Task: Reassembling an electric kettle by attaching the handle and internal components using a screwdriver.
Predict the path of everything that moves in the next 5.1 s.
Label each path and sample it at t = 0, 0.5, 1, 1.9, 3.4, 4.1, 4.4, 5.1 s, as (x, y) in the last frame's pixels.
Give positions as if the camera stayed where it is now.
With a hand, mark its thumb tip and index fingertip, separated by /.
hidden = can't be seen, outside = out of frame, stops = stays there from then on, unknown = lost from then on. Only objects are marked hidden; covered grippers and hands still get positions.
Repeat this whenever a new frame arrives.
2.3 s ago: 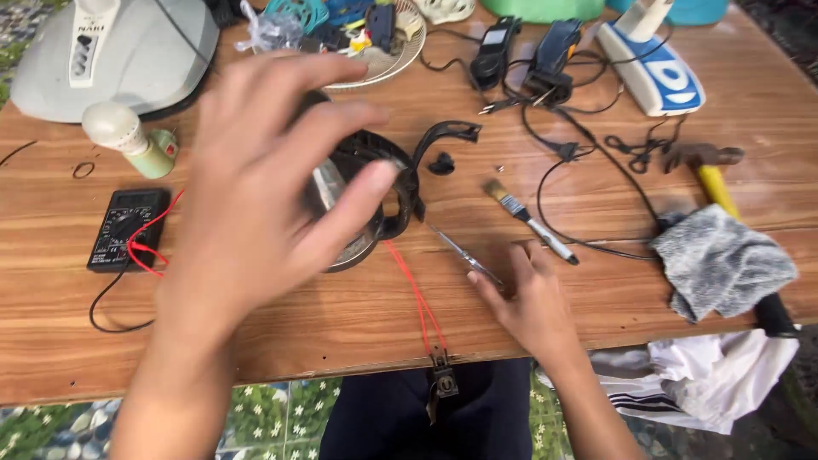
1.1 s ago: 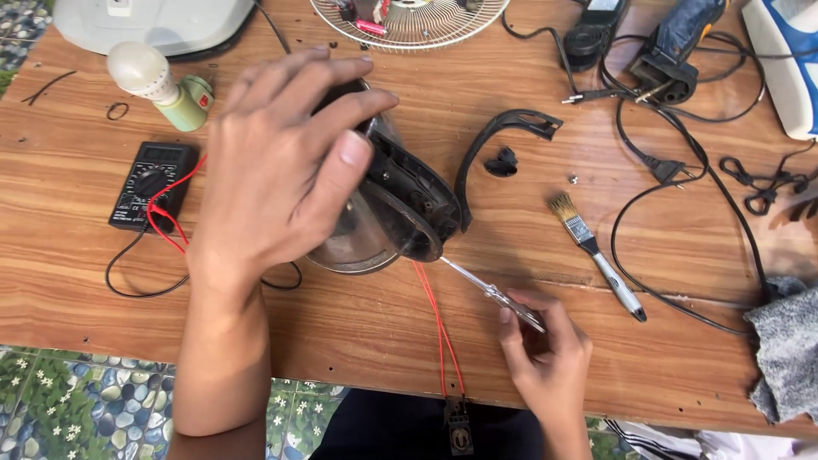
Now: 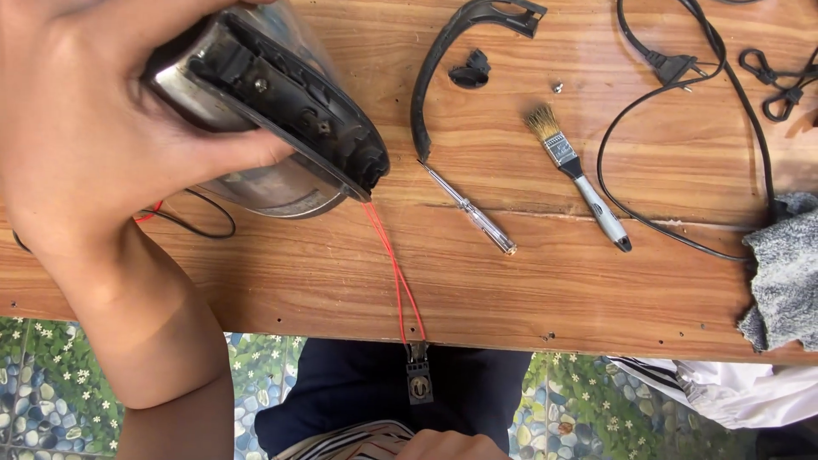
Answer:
steel electric kettle with black handle: (262, 115) (268, 128) (293, 124) (203, 102) (201, 59) (220, 88) (211, 81) (199, 75)
black kettle switch with red wires: (419, 379) (419, 379) (439, 386) (257, 76) (247, 70) (267, 78) (255, 71) (255, 105)
left hand: (268, 134)/outside (277, 125)/(210, 27) (311, 118)/(217, 21) (338, 172)/outside (290, 188)/outside (298, 194)/(274, 24) (290, 194)/(262, 21) (286, 192)/(249, 16)

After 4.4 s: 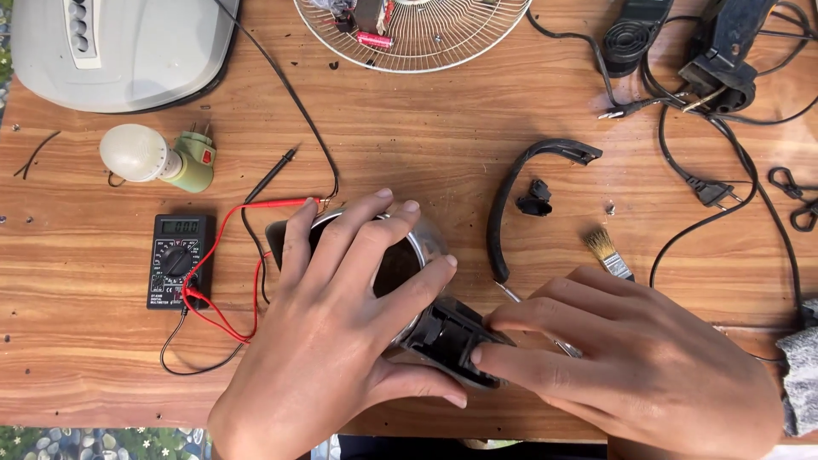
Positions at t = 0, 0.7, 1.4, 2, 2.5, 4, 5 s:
steel electric kettle with black handle: (377, 281) (373, 291) (373, 302) (373, 300) (374, 297) (371, 304) (403, 273)
black kettle switch with red wires: (473, 354) (463, 361) (470, 374) (459, 367) (461, 367) (472, 374) (459, 347)
left hand: (468, 403)/(445, 273) (473, 411)/(442, 279) (475, 422)/(441, 288) (475, 431)/(444, 293) (478, 434)/(449, 287) (478, 423)/(436, 363) (437, 368)/(454, 349)
right hand: (525, 382)/(485, 353) (514, 383)/(471, 354) (518, 402)/(490, 360) (517, 393)/(458, 352) (517, 399)/(464, 357) (513, 393)/(490, 371) (481, 345)/(495, 354)

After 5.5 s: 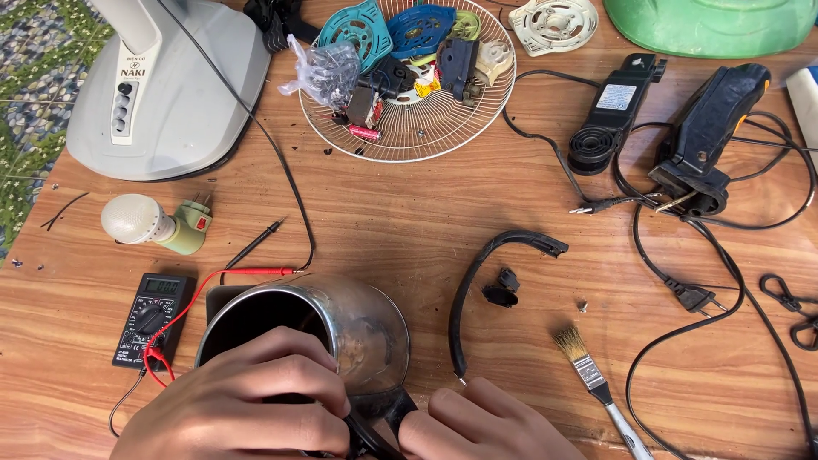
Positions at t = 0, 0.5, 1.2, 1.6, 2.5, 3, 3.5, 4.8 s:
steel electric kettle with black handle: (313, 348) (312, 350) (313, 347) (288, 365) (251, 407) (262, 408) (257, 411) (275, 348)
black kettle switch with red wires: (364, 441) (361, 443) (367, 438) (367, 451) (363, 458) outside (376, 457) (406, 439)
left hand: outside/(334, 452) outside/(322, 455) (327, 456)/(303, 454) outside outside/(320, 453) outside/(327, 458) outside/(319, 440) outside/(307, 458)
right hand: (413, 437)/(414, 450) (410, 439)/(408, 444) (416, 438)/(421, 449) outside/(362, 447) outside (593, 292)/(589, 283) (576, 291)/(584, 283) (438, 459)/(447, 459)

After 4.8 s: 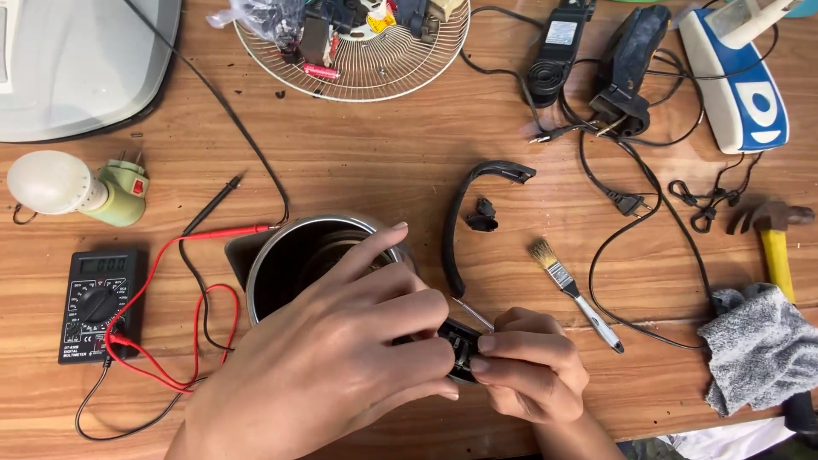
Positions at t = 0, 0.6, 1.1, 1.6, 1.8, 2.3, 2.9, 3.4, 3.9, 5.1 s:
black kettle switch with red wires: (460, 351) (462, 349) (462, 346) (464, 342) (464, 346) (467, 355) (461, 354) (469, 367) (467, 366) (470, 360)
clear-handled tester screwdriver: (478, 317) (478, 317) (478, 317) (478, 317) (478, 317) (478, 317) (499, 324) (642, 388) (622, 345) (558, 302)
left hand: (445, 384)/(405, 378) (442, 383)/(409, 372) (445, 379)/(409, 371) (447, 374)/(412, 367) (449, 378)/(416, 369) (453, 391)/(413, 374) (445, 396)/(417, 375) (451, 404)/(426, 379) stops
right hand: (471, 367)/(480, 365) (475, 362)/(485, 363) (482, 363)/(485, 357) (475, 355)/(478, 353) (474, 360)/(483, 361) (502, 357)/(525, 303) (512, 348)/(524, 324) (711, 426)/(725, 382) (668, 372)/(685, 340) (626, 352)/(606, 295)

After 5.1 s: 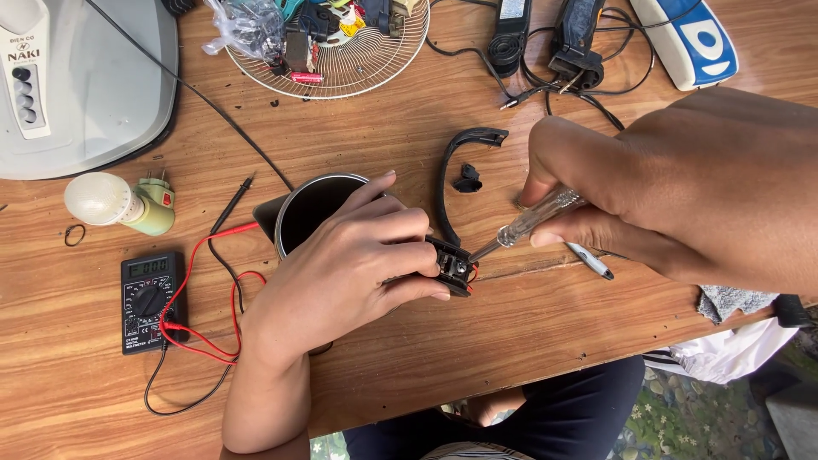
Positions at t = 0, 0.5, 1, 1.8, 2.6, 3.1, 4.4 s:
steel electric kettle with black handle: (343, 238) (341, 239) (343, 248) (347, 258) (346, 254) (341, 253) (338, 255)
clear-handled tester screwdriver: (527, 224) (519, 248) (518, 222) (507, 279) (491, 271) (491, 268) (469, 271)
right hand: (578, 238)/(555, 196) (572, 263)/(570, 233) (548, 217)/(547, 181) (607, 227)/(574, 235) (584, 233)/(586, 239) (603, 247)/(582, 248) (543, 231)/(554, 253)

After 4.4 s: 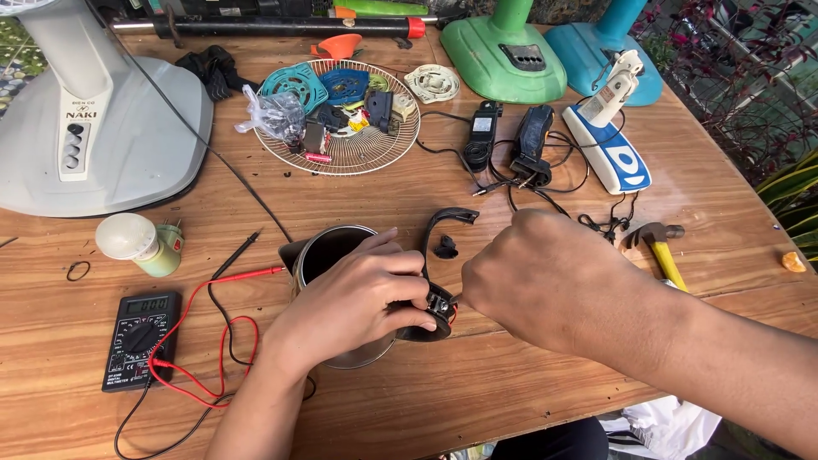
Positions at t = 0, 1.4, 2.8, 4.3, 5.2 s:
left hand: (434, 327)/(413, 312) (431, 330)/(433, 312) (434, 326)/(429, 316) (426, 326)/(423, 321) (418, 319)/(419, 317)
right hand: (512, 283)/(521, 301) (524, 272)/(539, 279) (529, 259)/(546, 263) (499, 267)/(538, 282) (488, 292)/(503, 308)

